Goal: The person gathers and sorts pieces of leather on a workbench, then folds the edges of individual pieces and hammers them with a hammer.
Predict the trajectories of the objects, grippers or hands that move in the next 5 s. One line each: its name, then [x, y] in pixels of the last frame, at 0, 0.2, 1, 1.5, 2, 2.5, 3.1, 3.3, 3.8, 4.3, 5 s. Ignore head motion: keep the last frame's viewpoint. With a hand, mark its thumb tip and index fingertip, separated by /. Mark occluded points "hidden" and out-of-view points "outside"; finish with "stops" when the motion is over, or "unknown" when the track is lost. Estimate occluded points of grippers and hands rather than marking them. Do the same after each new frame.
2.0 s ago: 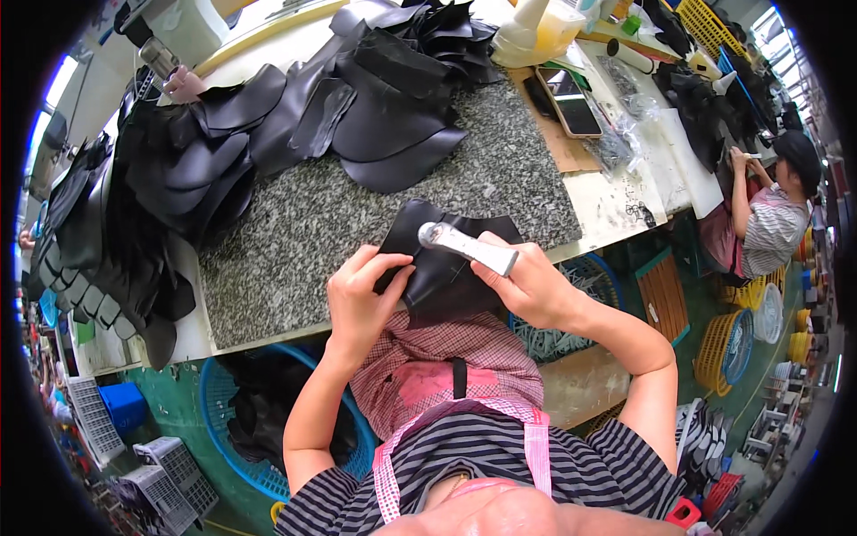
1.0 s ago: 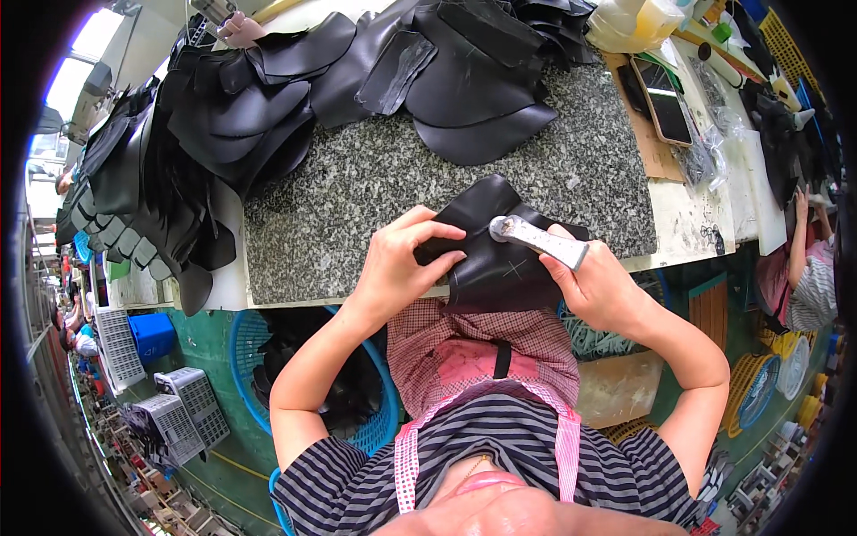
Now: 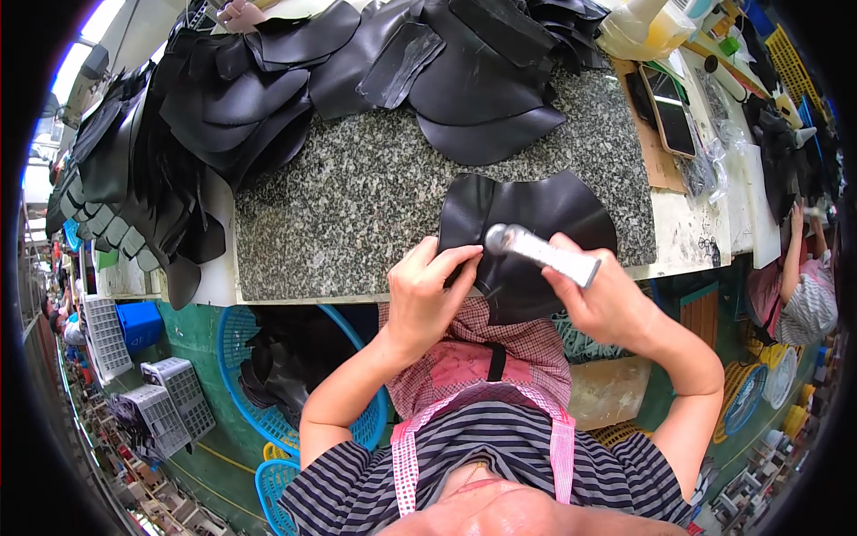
metal hammer with wooden handle: [541, 253] [531, 270] [531, 253] [518, 216] [517, 236] [517, 236] [513, 223] [501, 253] [494, 236] [509, 291] [523, 224]
black leather piece: [522, 234] [523, 238] [515, 237] [505, 251] [503, 252] [503, 251] [497, 251] [508, 239] [498, 254] [507, 240] [500, 250]
left hand: [469, 261]/[473, 247] [462, 255]/[465, 238] [461, 252]/[451, 234] [463, 252]/[451, 234] [446, 251]/[443, 238] [446, 257]/[442, 238] [451, 261]/[445, 239] [444, 259]/[441, 234] [440, 261]/[433, 232] [440, 249]/[434, 229] [446, 269]/[436, 225]
right hand: [551, 278]/[555, 265] [546, 292]/[548, 273] [537, 274]/[539, 266] [528, 238]/[534, 226] [518, 256]/[524, 247] [521, 256]/[521, 247] [525, 248]/[531, 233] [510, 270]/[520, 259] [514, 258]/[517, 246] [521, 300]/[527, 295] [515, 251]/[521, 238]

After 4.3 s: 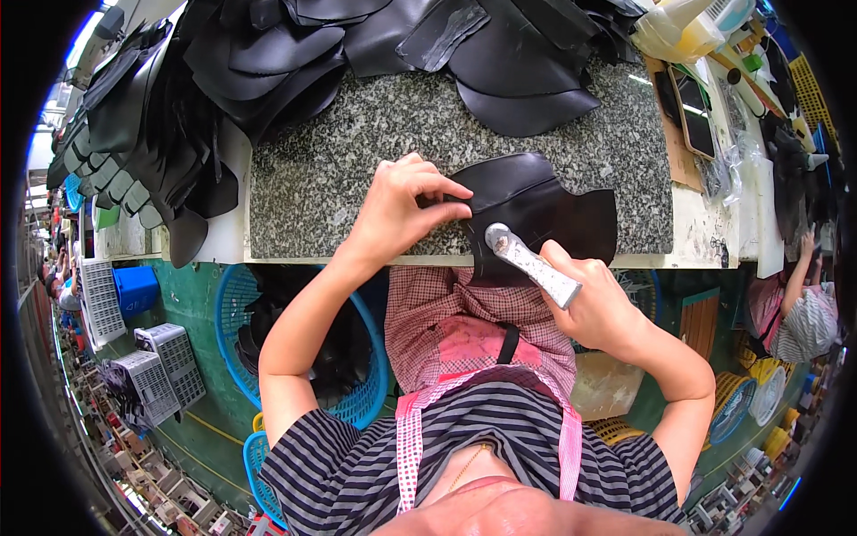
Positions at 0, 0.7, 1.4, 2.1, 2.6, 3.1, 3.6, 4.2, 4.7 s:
metal hammer with wooden handle: [533, 265] [560, 197] [488, 219] [601, 174] [461, 176] [390, 231] [511, 229] [599, 212] [596, 234]
black leather piece: [529, 217] [522, 226] [529, 203] [514, 233] [398, 268] [368, 314] [307, 334] [307, 334] hidden
black leather piece: [415, 35] [415, 35] [415, 35] [415, 35] [415, 35] [415, 35] [415, 35] [492, 97] [514, 238]
left hand: [467, 217]/[462, 197] [471, 238]/[465, 193] [472, 238]/[463, 182] [529, 215]/[505, 141] [380, 212]/[425, 221] [308, 307]/[356, 280] [260, 216]/[241, 196] [399, 43]/[451, 9] [511, 202]/[495, 192]
right hand: [544, 276]/[551, 271] [551, 222]/[556, 211] [511, 243]/[522, 233] [560, 213]/[567, 206] [431, 226]/[449, 235] [381, 279]/[397, 278] [494, 266]/[478, 235] [570, 236]/[561, 222] [596, 250]/[585, 233]

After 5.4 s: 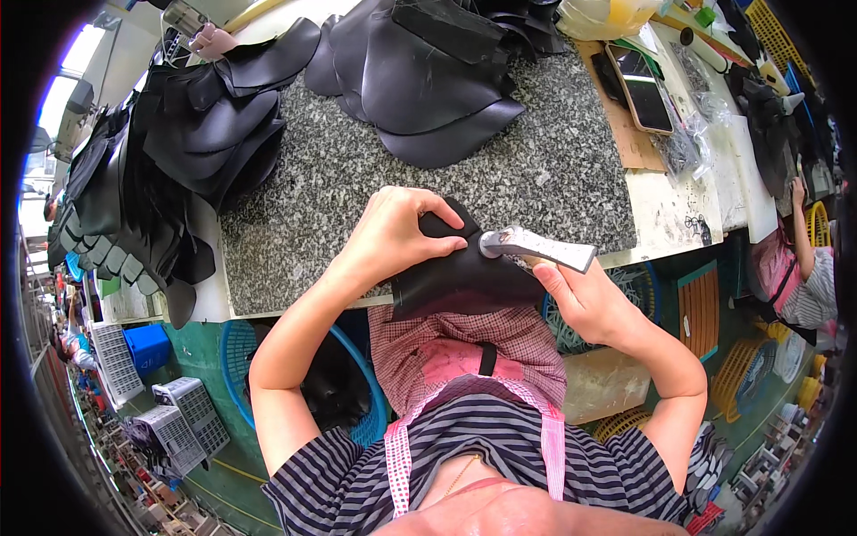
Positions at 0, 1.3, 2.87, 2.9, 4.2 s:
metal hammer with wooden handle: [536, 249] [491, 246] [485, 238] [485, 238] [477, 249]
left hand: [458, 244]/[454, 224] [439, 259]/[428, 242] [425, 260]/[422, 244] [426, 262]/[423, 244] [414, 268]/[415, 253]
right hand: [536, 267]/[523, 251] [504, 268]/[506, 255] [494, 257]/[498, 246] [494, 257]/[498, 246] [488, 267]/[486, 252]

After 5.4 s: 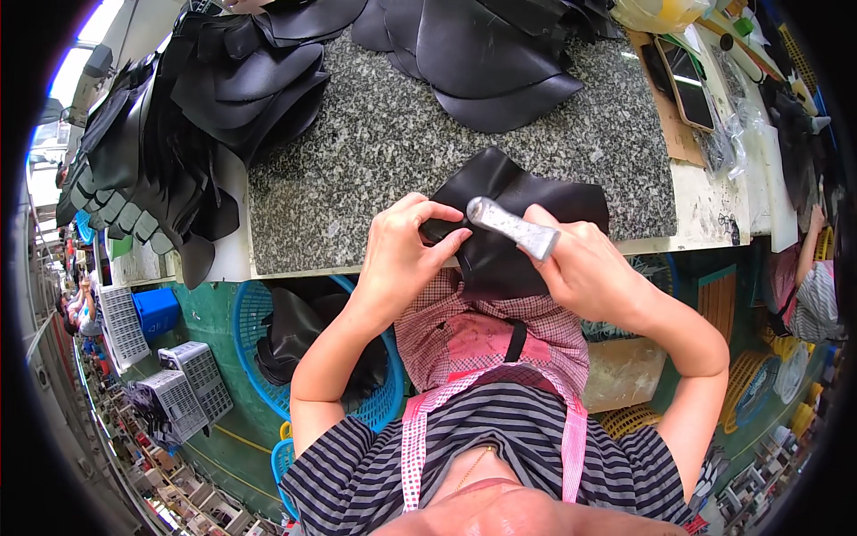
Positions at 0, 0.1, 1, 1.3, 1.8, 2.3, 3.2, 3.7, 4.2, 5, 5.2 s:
metal hammer with wooden handle: [512, 228] [531, 194] [541, 201] [544, 210] [500, 239] [527, 259] [525, 202] [498, 185] [505, 149] [487, 163] [486, 172]
black leather piece: [517, 221] [508, 230] [497, 234] [493, 229] [504, 220] [496, 224] [481, 233] [470, 243] [487, 281] stops
left hand: [462, 233]/[457, 214] [462, 233]/[455, 211] [453, 236]/[446, 218] [453, 234]/[446, 216] [452, 233]/[441, 209] [447, 210]/[444, 199] [450, 239]/[445, 188] [451, 233]/[434, 183] [481, 117]/[448, 83] [566, 105]/[566, 86] [534, 109]/[538, 94]
right hand: [528, 247]/[536, 234] [541, 224]/[548, 212] [540, 229]/[537, 216] [539, 242]/[541, 220] [526, 252]/[528, 246] [548, 283]/[541, 256] [517, 227]/[523, 209] [498, 210]/[491, 201] [520, 165]/[528, 188] [505, 176]/[519, 196] [498, 188]/[512, 205]

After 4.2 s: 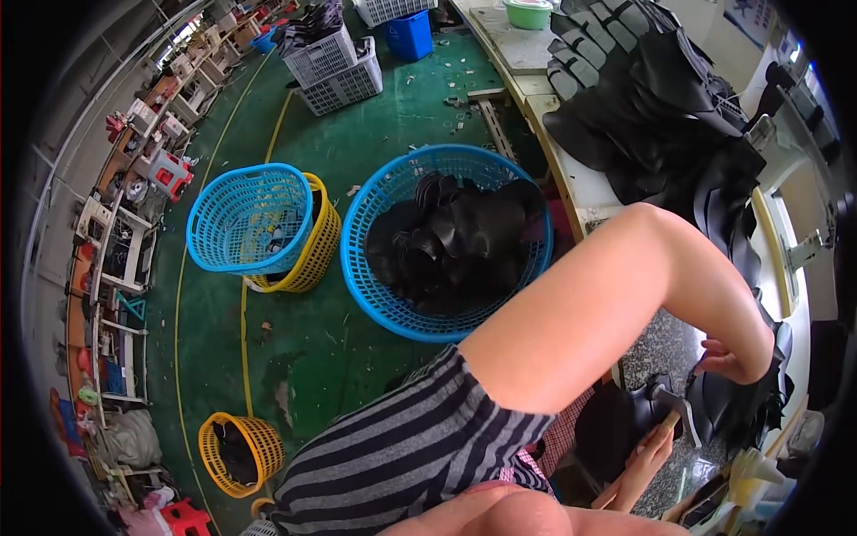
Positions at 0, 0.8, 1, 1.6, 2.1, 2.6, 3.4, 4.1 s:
metal hammer with wooden handle: [676, 413] [673, 406] [672, 407] [686, 445] [684, 460] [676, 490] [729, 434] [647, 470]
black leather piece: [619, 426] [619, 426] [619, 426] [637, 421] [528, 268] [528, 268] hidden hidden
black leather piece: [726, 381] [726, 381] [726, 381] [726, 381] [726, 381] [726, 381] [771, 385] [632, 433]
left hand: [689, 391]/[700, 360] [691, 441]/[699, 438] [704, 426]/[709, 425] [641, 406]/[644, 390] [533, 225]/[543, 213] [659, 485]/[680, 492] [801, 320]/[809, 327] [662, 427]/[671, 423]
right hand: [668, 425]/[650, 433] [670, 419]/[649, 429] [667, 418]/[647, 427] [675, 453]/[654, 447] [679, 469]/[659, 458] [670, 500]/[646, 489] [724, 439]/[706, 442] [638, 478]/[642, 467]

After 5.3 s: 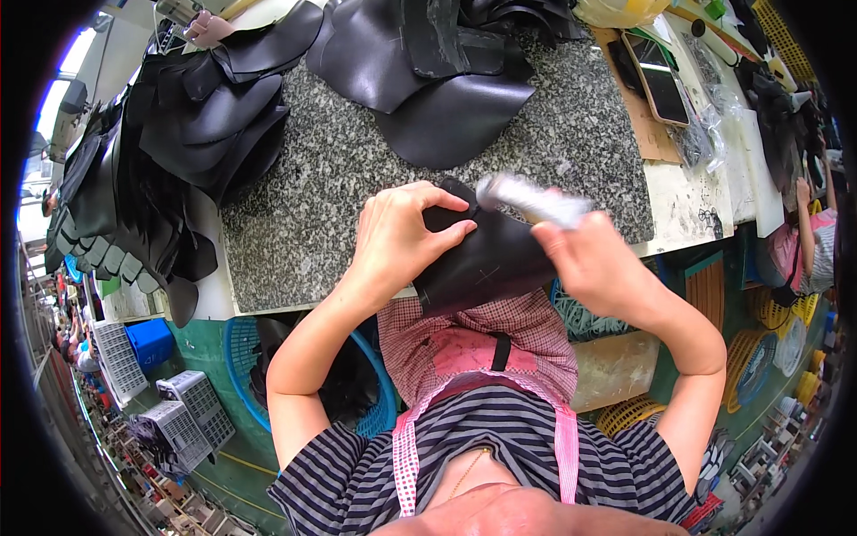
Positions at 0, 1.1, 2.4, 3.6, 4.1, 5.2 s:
metal hammer with wooden handle: [533, 202] [496, 225] [536, 212] [524, 221] [521, 221] [518, 190]
black leather piece: [479, 255] [465, 259] [523, 240] [513, 241] [509, 242] [505, 235]
left hand: [465, 227]/[454, 205] [439, 258]/[431, 246] [471, 233]/[467, 216] [452, 240]/[454, 224] [454, 251]/[447, 225] [231, 524]/[222, 394]
right hand: [534, 225]/[541, 215] [504, 250]/[515, 233] [538, 234]/[541, 224] [526, 243]/[533, 235] [527, 243]/[529, 233] [534, 215]/[517, 193]

